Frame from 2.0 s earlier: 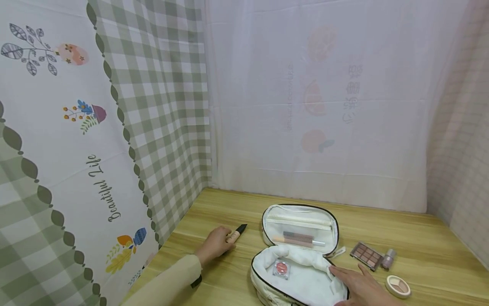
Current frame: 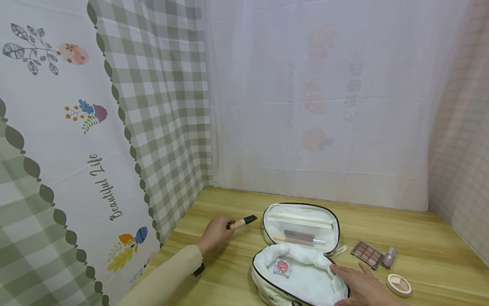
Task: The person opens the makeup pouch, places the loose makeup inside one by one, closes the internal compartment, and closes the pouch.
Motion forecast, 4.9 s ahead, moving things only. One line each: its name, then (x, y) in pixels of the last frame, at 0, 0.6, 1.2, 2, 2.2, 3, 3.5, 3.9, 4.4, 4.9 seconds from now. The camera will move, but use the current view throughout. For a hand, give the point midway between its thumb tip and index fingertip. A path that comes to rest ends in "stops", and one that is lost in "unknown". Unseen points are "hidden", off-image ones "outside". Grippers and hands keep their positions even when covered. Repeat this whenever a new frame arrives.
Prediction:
beige and black foundation tube: (241, 223) (254, 219) (272, 230) (292, 269) (294, 277) (295, 289) stops
left hand: (240, 229) (253, 225) (271, 234) (289, 269) (291, 277) (291, 289) (289, 278) (279, 269) (272, 273) (270, 276)
right hand: (340, 290) (341, 290) (340, 288) (340, 289) (341, 289) (340, 289) (340, 289) (340, 288) (347, 263) (376, 240)

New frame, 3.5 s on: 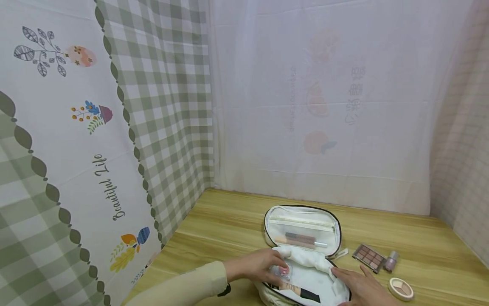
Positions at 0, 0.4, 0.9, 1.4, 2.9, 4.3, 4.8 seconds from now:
nine-shade eyeshadow palette: (370, 258) (370, 258) (370, 258) (370, 258) (369, 256) (352, 244) (347, 243)
left hand: (290, 280) (280, 271) (274, 275) (271, 278) (271, 283) stops
right hand: (341, 292) (341, 291) (349, 265) (377, 243) (374, 261) (359, 246) (353, 247)

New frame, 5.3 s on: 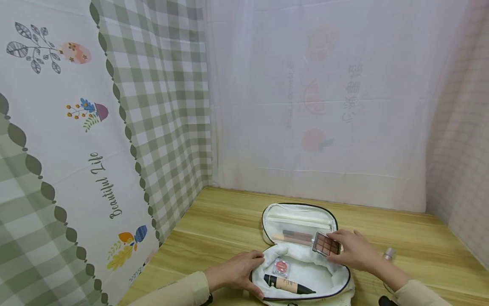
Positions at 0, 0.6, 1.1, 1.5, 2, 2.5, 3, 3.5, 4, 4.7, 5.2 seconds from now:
nine-shade eyeshadow palette: (326, 246) (308, 266) (304, 272) (303, 268) (299, 270) stops
right hand: (333, 251) (314, 271) (310, 278) (310, 277) (304, 276) (302, 276) (310, 263) (338, 250) (373, 255) unknown

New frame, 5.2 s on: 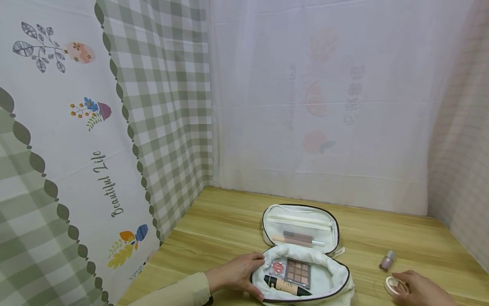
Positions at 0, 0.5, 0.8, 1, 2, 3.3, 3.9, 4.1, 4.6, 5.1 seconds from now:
round cream concealer compact: (397, 287) (395, 285) (392, 281) (390, 278) (360, 260) (325, 268) (321, 273) stops
right hand: (400, 290) (398, 288) (395, 283) (392, 279) (364, 265) (328, 274) (324, 279) (324, 277) (323, 277) (325, 263)

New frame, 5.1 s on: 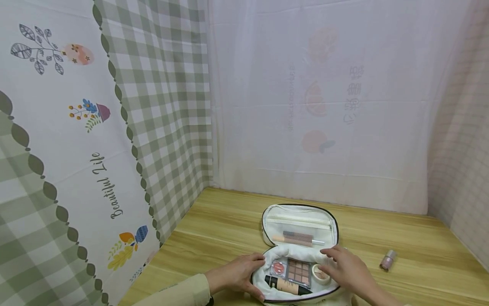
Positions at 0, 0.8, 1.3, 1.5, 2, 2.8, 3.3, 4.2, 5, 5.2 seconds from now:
small pink bottle with silver cap: (388, 260) (388, 260) (388, 260) (388, 260) (388, 260) (386, 255) (377, 252) (340, 245) (314, 267) (317, 274)
right hand: (325, 263) (369, 243) unknown

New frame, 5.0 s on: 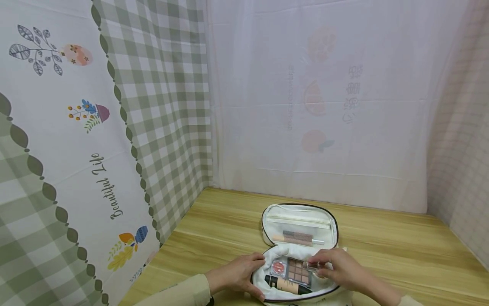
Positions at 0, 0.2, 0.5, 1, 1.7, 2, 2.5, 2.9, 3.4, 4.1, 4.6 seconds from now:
small pink bottle with silver cap: (314, 266) (317, 273) (321, 282) (322, 285) stops
left hand: (270, 282) (270, 282) (270, 282) (271, 281) (271, 282) (270, 280) (273, 270) (271, 245) (267, 215) (268, 211) (271, 210)
right hand: (318, 271) (318, 279) (323, 289) (329, 293) (329, 292) (329, 289) (328, 270) (339, 239) (347, 219) (338, 218) (338, 215)

